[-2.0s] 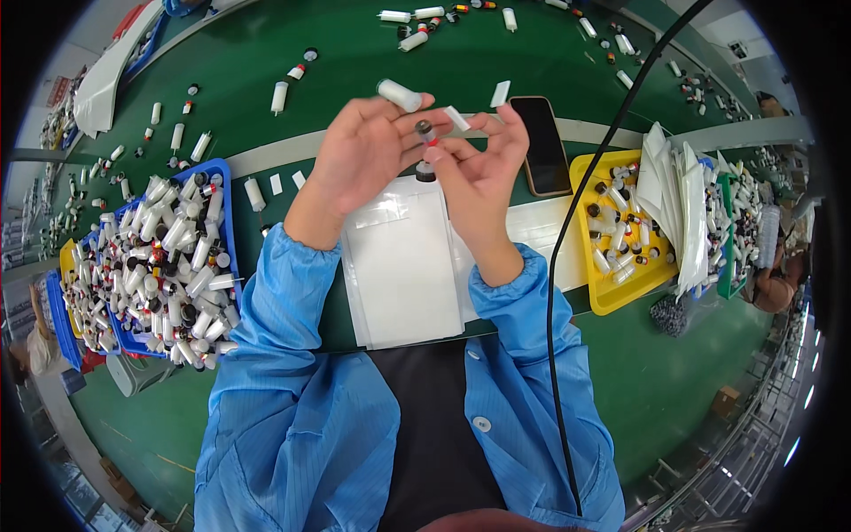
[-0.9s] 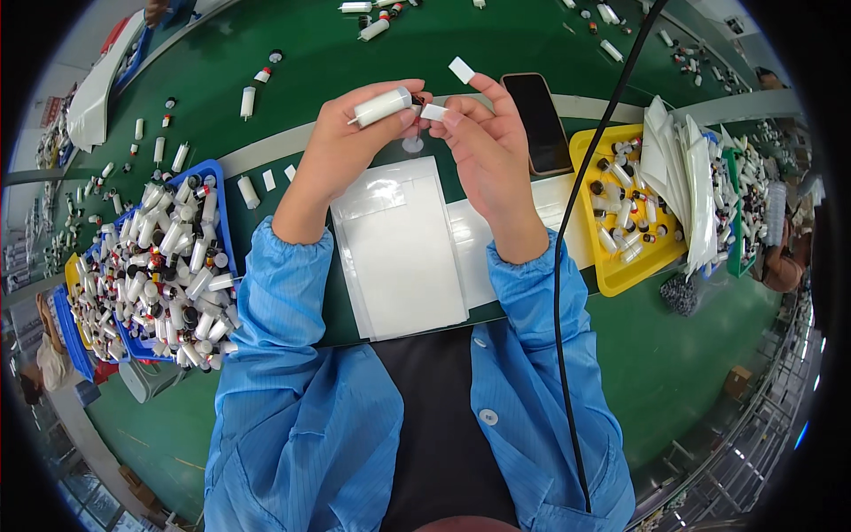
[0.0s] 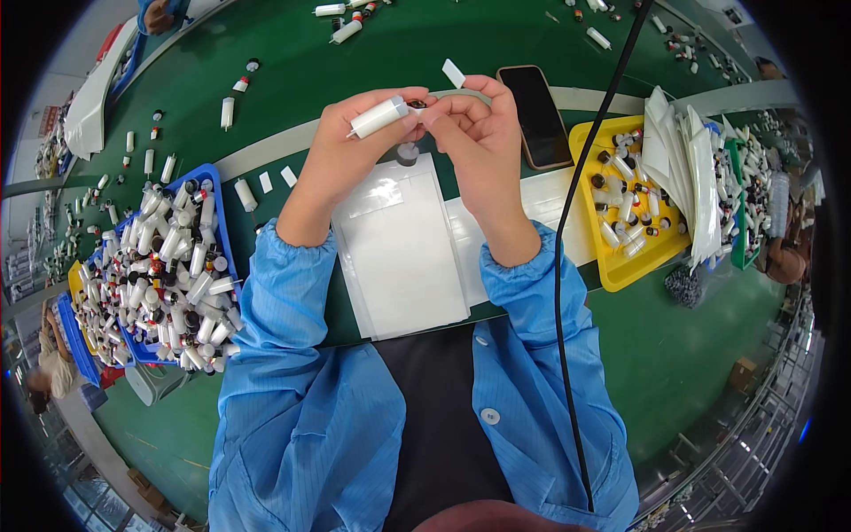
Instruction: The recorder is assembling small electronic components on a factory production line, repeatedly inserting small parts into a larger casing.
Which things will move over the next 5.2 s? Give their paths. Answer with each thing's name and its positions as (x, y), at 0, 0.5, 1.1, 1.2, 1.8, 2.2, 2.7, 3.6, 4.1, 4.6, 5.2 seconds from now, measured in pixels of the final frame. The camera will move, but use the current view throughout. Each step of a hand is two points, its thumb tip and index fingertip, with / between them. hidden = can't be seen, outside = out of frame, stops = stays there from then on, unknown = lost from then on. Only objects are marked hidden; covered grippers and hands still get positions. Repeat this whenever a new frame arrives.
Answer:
white cylinder with wired parts: (379, 117) (351, 113) (172, 132) stops
white cylinder with wired parts: (347, 31) (347, 31) (328, 28) (326, 21) (367, 72) (377, 54) (354, 64) (381, 98) (353, 112) (266, 113) (190, 123)
white cylinder with wired parts: outside outside outside outside outside outside outside outside outside outside (346, 64)
small white adhesive pad: (418, 112) (396, 106) hidden hidden hidden hidden hidden hidden hidden hidden hidden
small white adhesive pad: (453, 73) (437, 81) (456, 77) (466, 69) (428, 82) (466, 71) (463, 85) (427, 112) (413, 101) hidden hidden
left hand: (412, 120)/(423, 95) (373, 105)/(380, 78) (328, 41)/(312, 35) (320, 34)/(313, 33) (351, 68)/(396, 64) (412, 115)/(424, 81) (406, 96)/(415, 71) (424, 121)/(436, 92) (382, 102)/(394, 71) (243, 60)/(235, 40) (254, 8)/(254, 5)
right hand: (430, 116)/(464, 80) (446, 105)/(445, 88) (429, 123)/(458, 91) (419, 126)/(463, 83) (399, 152)/(433, 92) (438, 125)/(471, 81) (454, 112)/(472, 85) (439, 111)/(436, 106) (438, 118)/(431, 111) (423, 207)/(412, 176) (425, 208)/(414, 173)

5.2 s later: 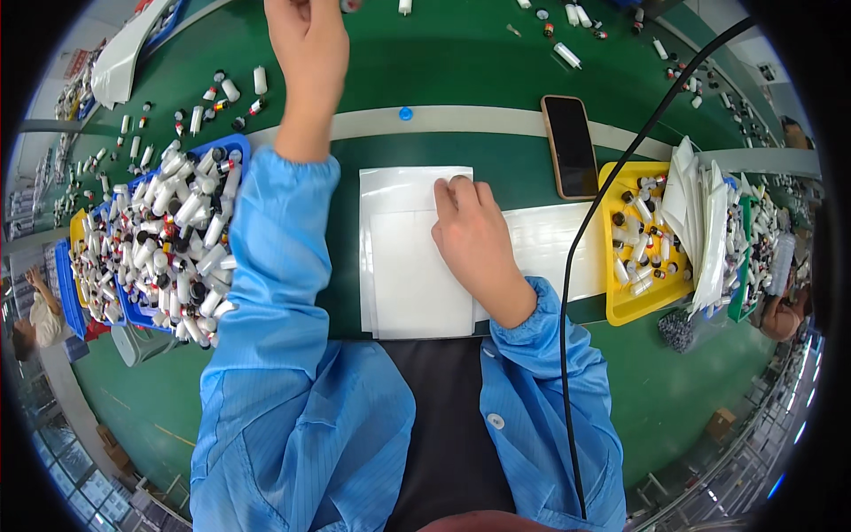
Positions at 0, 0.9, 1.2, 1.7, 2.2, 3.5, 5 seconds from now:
white cylinder with wired parts: (404, 59) (405, 132) (405, 131) (406, 132) (403, 133) (418, 181) (365, 82)
stack of white adhesive pad sheets: (416, 253) (415, 257) (414, 257) (410, 259) (415, 257) (437, 257) (429, 241)
left hand: outside (407, 99)/(429, 113) (407, 100)/(430, 113) (407, 101)/(432, 114) (407, 100)/(431, 113) (426, 128)/(435, 153) (431, 112)/(436, 87)
right hand: (450, 217)/(446, 181) (449, 224)/(446, 209) (449, 222)/(445, 208) (455, 217)/(450, 208) (465, 212)/(456, 189) (462, 186)/(462, 179) (465, 147)/(520, 103)

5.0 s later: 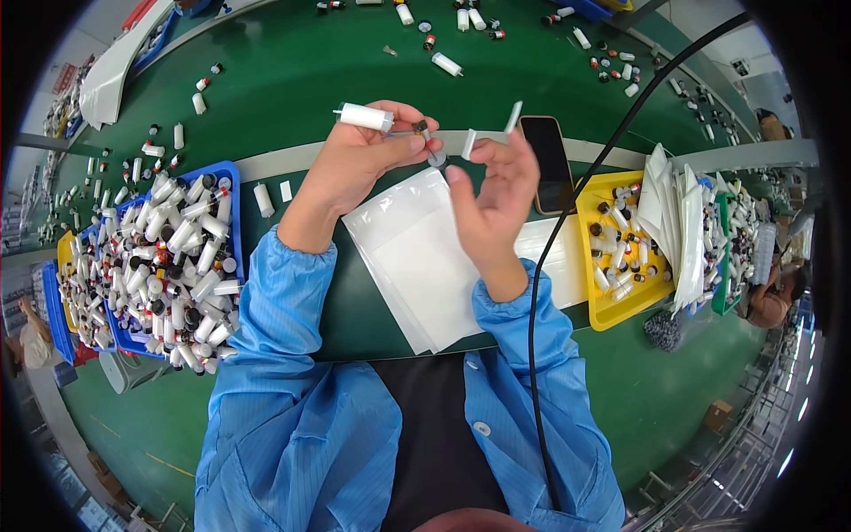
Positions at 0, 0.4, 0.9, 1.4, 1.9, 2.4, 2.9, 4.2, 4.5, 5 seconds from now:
white cylinder with wired parts: (366, 117) (395, 141) (411, 150) (356, 71) (187, 121) stops
white cylinder with wired parts: (447, 64) (447, 64) (447, 64) (447, 64) (447, 64) (391, 74) (396, 97) (407, 140) (392, 153) (277, 123)
small white adhesive pad: (468, 144) (443, 156) (439, 155) hidden hidden hidden hidden hidden hidden hidden
small white adhesive pad: (513, 117) (475, 104) (474, 108) (458, 140) (454, 130) (449, 118) (472, 121) (444, 148) (436, 157) hidden
left hand: (418, 140)/(423, 116) (431, 163)/(440, 136) (437, 162)/(442, 143) (312, 96)/(305, 81) (387, 63)/(395, 47) (384, 83)/(416, 88) (427, 135)/(436, 105) (434, 152)/(449, 129) (440, 169)/(461, 140) (265, 78)/(248, 56)
right hand: (451, 172)/(502, 129) (457, 160)/(481, 115) (450, 163)/(478, 119) (457, 157)/(464, 145) (394, 270)/(395, 208) (408, 179)/(455, 132) (442, 159)/(477, 130) (458, 146)/(455, 140) (446, 158)/(449, 124) (412, 243)/(405, 211)

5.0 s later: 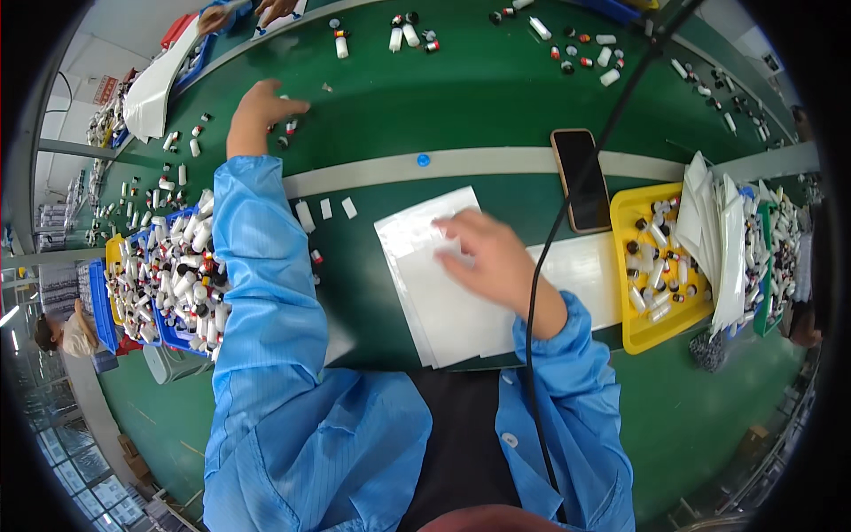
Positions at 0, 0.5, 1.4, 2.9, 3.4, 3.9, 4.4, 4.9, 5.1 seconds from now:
white cylinder with wired parts: (275, 157) (206, 150) stops
white cylinder with wired parts: (342, 47) (356, 87) (381, 164) (413, 145) (420, 156) (408, 187) (277, 139) (263, 146) (256, 150)
white cylinder with wired parts: (395, 39) (395, 39) (395, 39) (395, 39) (395, 39) (395, 39) (395, 39) (336, 43) (333, 41)
small white adhesive pad: hidden hidden hidden (485, 164) (467, 176) (469, 177) hidden hidden hidden
left hand: (304, 97)/(286, 75) (325, 40)/(321, 38) (380, 123)/(400, 154) (452, 167)/(466, 147) (462, 178)/(476, 157) (462, 189)/(475, 165) (299, 122)/(288, 106) (338, 49)/(326, 54) (342, 46)/(338, 51)
right hand: (444, 260)/(437, 228) (428, 262)/(422, 240) (413, 269)/(410, 258) (492, 180)/(500, 164) (479, 177)/(477, 169) (480, 178)/(488, 169) (429, 270)/(417, 243) (425, 276)/(416, 246) (421, 274)/(419, 256)

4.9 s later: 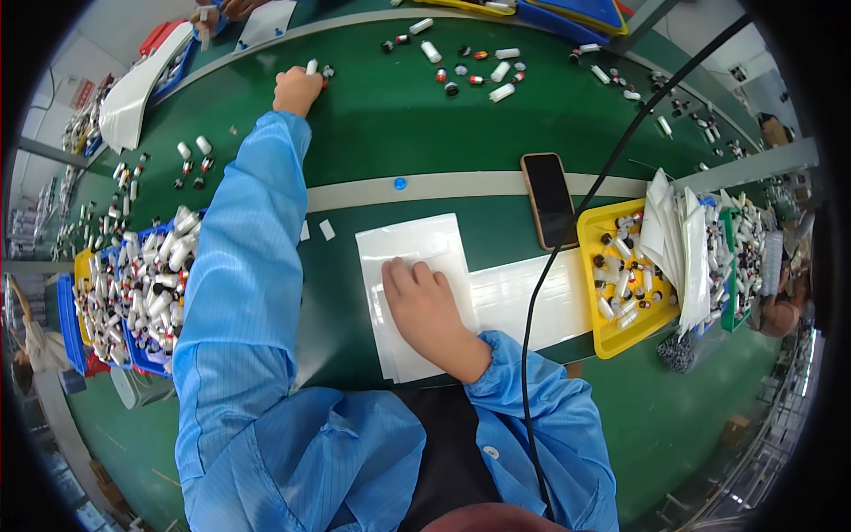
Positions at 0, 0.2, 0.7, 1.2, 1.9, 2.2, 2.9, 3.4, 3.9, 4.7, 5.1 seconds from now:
white cylinder with wired parts: (311, 66) (310, 64) (347, 168) (360, 161) (404, 170) (392, 168) (408, 213) (398, 156) (261, 151) stops
white cylinder with wired parts: (431, 52) (431, 52) (431, 52) (431, 52) (431, 52) (431, 52) (431, 52) (431, 52) (358, 59) (425, 155) (398, 157)
small white adhesive pad: hidden hidden hidden (443, 207) (467, 169) (461, 193) (445, 198) hidden hidden hidden hidden
small white adhesive pad: hidden hidden hidden hidden (502, 156) (501, 160) (471, 169) (484, 163) (448, 195) (477, 168) (466, 177)
left hand: (311, 72)/(299, 77) (316, 70)/(312, 75) (346, 157)/(374, 160) (349, 150)/(390, 159) (429, 199)/(439, 169) (424, 190)/(434, 166) (433, 205)/(444, 183) (349, 157)/(351, 127) (368, 61)/(347, 71) (413, 169)/(449, 158) (429, 188)/(434, 157)
right hand: (400, 298)/(390, 270) (396, 296)/(393, 279) (397, 299)/(393, 286) (439, 231)/(455, 206) (442, 218)/(498, 165) (460, 210)/(499, 173) (446, 203)/(478, 174) (473, 194)/(482, 173) (456, 205)/(461, 202) (445, 215)/(481, 180) (441, 218)/(474, 187)

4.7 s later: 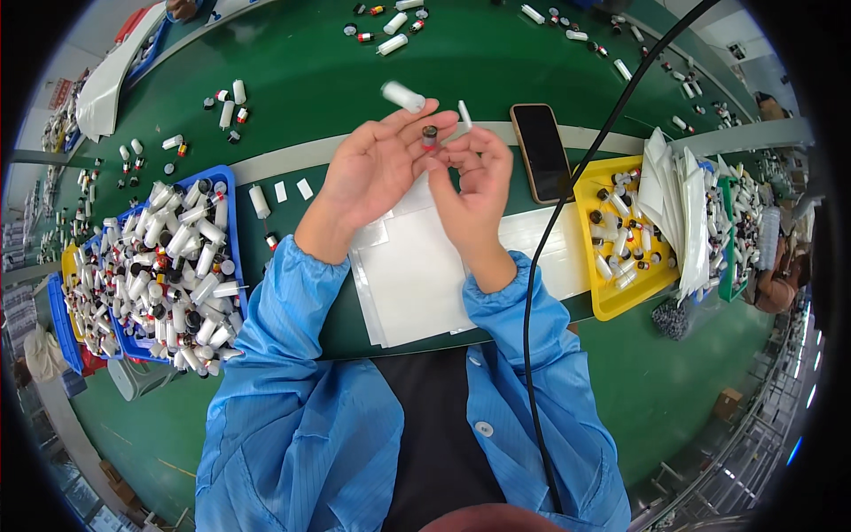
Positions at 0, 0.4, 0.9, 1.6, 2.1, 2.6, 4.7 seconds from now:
white cylinder with wired parts: (403, 96) (373, 101) (380, 116) (377, 152) (192, 139) (195, 132) (195, 132)
white cylinder with wired parts: (392, 44) (392, 44) (392, 44) (392, 44) (392, 44) (339, 50) (383, 89)
small white adhesive pad: (464, 114) (452, 125) (435, 145) (435, 147) hidden hidden hidden
left hand: (393, 117)/(433, 105) (412, 137)/(417, 106) (421, 142)/(428, 113) (426, 150)/(435, 123) (264, 117)/(251, 96) (343, 57)/(331, 49) (370, 109)/(411, 104)
right hand: (430, 166)/(468, 127) (426, 169)/(460, 134) (457, 145)/(451, 143) (447, 146)/(450, 130) (412, 243)/(399, 216) (412, 243)/(398, 218) (428, 172)/(472, 127)

